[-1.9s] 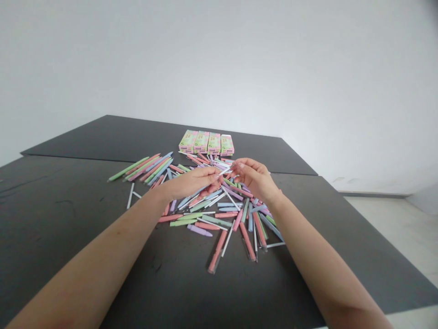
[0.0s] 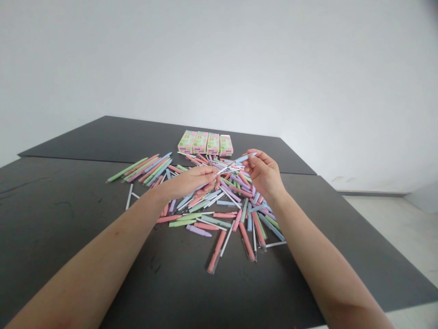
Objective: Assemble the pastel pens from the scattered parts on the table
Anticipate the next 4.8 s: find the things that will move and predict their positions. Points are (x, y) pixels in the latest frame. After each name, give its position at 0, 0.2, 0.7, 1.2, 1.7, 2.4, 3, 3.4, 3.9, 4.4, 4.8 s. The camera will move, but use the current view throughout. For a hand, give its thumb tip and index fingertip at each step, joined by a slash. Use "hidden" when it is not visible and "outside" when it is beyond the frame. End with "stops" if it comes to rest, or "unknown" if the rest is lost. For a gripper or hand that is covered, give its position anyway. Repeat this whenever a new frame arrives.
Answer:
blue pen grip section: (245, 158) (244, 159) (232, 168) (229, 170) (228, 171) (227, 177) (227, 177) (227, 179) stops
left hand: (218, 177)/(218, 185) (218, 176)/(218, 185) (219, 175)/(221, 184) (218, 176)/(214, 187) (218, 182)/(218, 187) (219, 185)/(220, 191) (218, 186)/(218, 192) stops
right hand: (249, 156)/(249, 154) (248, 158)/(248, 155) (236, 166)/(236, 162) (232, 171)/(231, 166) (230, 174)/(231, 169) (229, 173)/(230, 180) (230, 180)/(229, 176) (230, 173)/(232, 186) (227, 177)/(232, 187) (228, 181)/(228, 180) (228, 177)/(228, 186)

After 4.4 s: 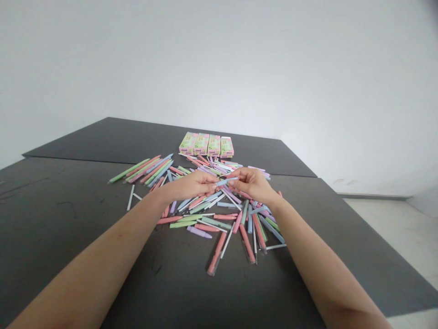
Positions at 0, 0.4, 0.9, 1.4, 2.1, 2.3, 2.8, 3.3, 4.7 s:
blue pen barrel: (209, 186) (209, 186) (208, 186) (210, 183) (205, 176) (200, 168) (155, 167) (157, 170) (157, 176)
blue pen grip section: (226, 182) (225, 182) (224, 182) (226, 179) (223, 175) (215, 164) (166, 158) (167, 162) (169, 165)
left hand: (218, 190)/(218, 196) (219, 190)/(220, 195) (216, 189)/(215, 195) (217, 184)/(218, 188) (212, 177)/(214, 180) (198, 170)/(200, 171) (164, 169)/(159, 173) (166, 167)/(160, 162) (224, 179)/(225, 179)
right hand: (228, 183)/(228, 182) (229, 179)/(229, 188) (225, 183)/(226, 183) (228, 178)/(228, 178) (232, 171)/(232, 174) (231, 170)/(233, 169) (230, 175)/(230, 175) (231, 175)/(231, 175) (228, 179)/(230, 182)

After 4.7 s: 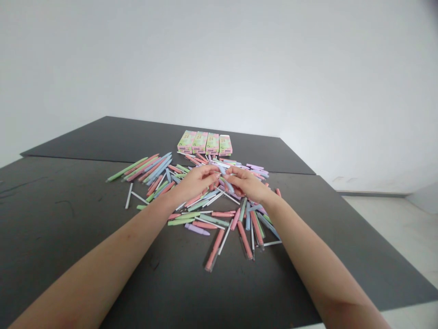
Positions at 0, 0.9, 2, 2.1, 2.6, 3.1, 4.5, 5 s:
light blue pen barrel: (227, 181) (211, 178) (211, 180) (212, 180) (210, 180) (210, 181) (214, 188) (215, 192)
left hand: (221, 177)/(222, 177) (214, 166)/(212, 169) (214, 168)/(213, 171) (215, 167)/(213, 171) (213, 168)/(211, 172) (214, 168)/(212, 171) (220, 176)/(216, 180) (222, 181)/(217, 186)
right hand: (225, 177)/(227, 180) (230, 194)/(230, 196) (236, 196)/(230, 192) (236, 195)/(232, 193) (243, 182)/(238, 183) (240, 184)/(240, 184) (263, 178)/(256, 177) (258, 194)/(253, 191)

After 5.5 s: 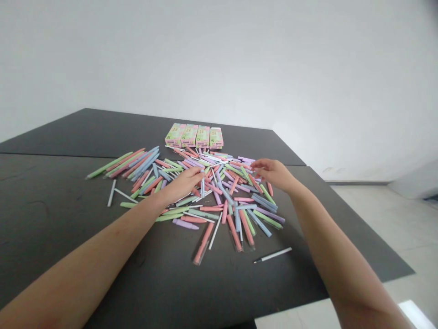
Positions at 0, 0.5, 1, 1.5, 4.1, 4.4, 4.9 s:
light blue pen barrel: (203, 186) (204, 185) (205, 187) (209, 181) (220, 195) stops
white ink refill: (274, 255) (276, 258) (258, 226) hidden hidden hidden hidden
pink pen cap: (270, 188) (270, 188) (270, 188) hidden (283, 186) (264, 180) hidden
left hand: (209, 174)/(203, 180) (211, 173)/(206, 179) (212, 174)/(209, 179) (216, 169)/(212, 173) (227, 185)/(222, 190) (225, 184)/(222, 190) (224, 182)/(219, 187)
right hand: (256, 171)/(251, 169) (281, 269)/(278, 259) (263, 229)/(260, 230) (255, 198)/(253, 198) (285, 185)/(288, 182) (266, 181)/(266, 180) (248, 176)/(245, 173)

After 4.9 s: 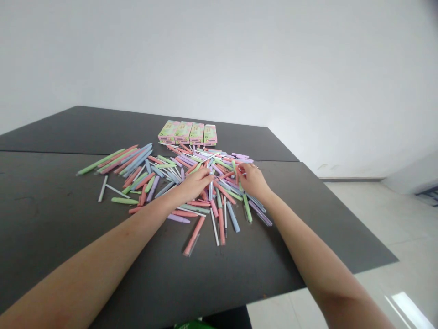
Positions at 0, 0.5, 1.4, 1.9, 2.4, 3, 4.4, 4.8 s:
light blue pen barrel: (211, 187) (212, 188) (205, 170) stops
left hand: (215, 177)/(211, 182) (216, 178)/(211, 182) (209, 158)/(206, 161) (211, 161)/(207, 165) stops
right hand: (240, 171)/(238, 169) (256, 163)/(248, 156) (227, 174)/(216, 173) (234, 166)/(223, 166) (241, 164)/(229, 162) (249, 163)/(241, 164) (247, 156)/(242, 154) (235, 168)/(230, 175)

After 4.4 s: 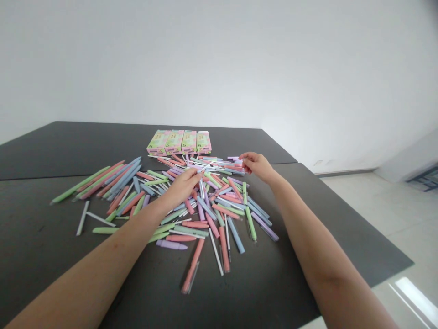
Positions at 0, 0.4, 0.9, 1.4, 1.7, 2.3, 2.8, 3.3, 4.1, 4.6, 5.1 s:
light blue pen barrel: (202, 187) (201, 187) (202, 187) (200, 186) (194, 180) (193, 181) (191, 179) (177, 171) stops
left hand: (205, 175)/(201, 181) (205, 175)/(203, 181) (205, 176)/(201, 181) (202, 173)/(200, 179) (196, 168)/(194, 173) (195, 168)/(194, 173) (192, 165)/(191, 171) (177, 156)/(179, 160) stops
right hand: (245, 163)/(239, 161) (234, 178)/(229, 185) (246, 169)/(239, 173) (228, 168)/(227, 174) (209, 184)/(215, 179) (227, 172)/(234, 177) (226, 167)/(224, 164) (203, 175)/(196, 172) (223, 172)/(216, 173) (198, 175)/(200, 168) (211, 179)/(209, 176)

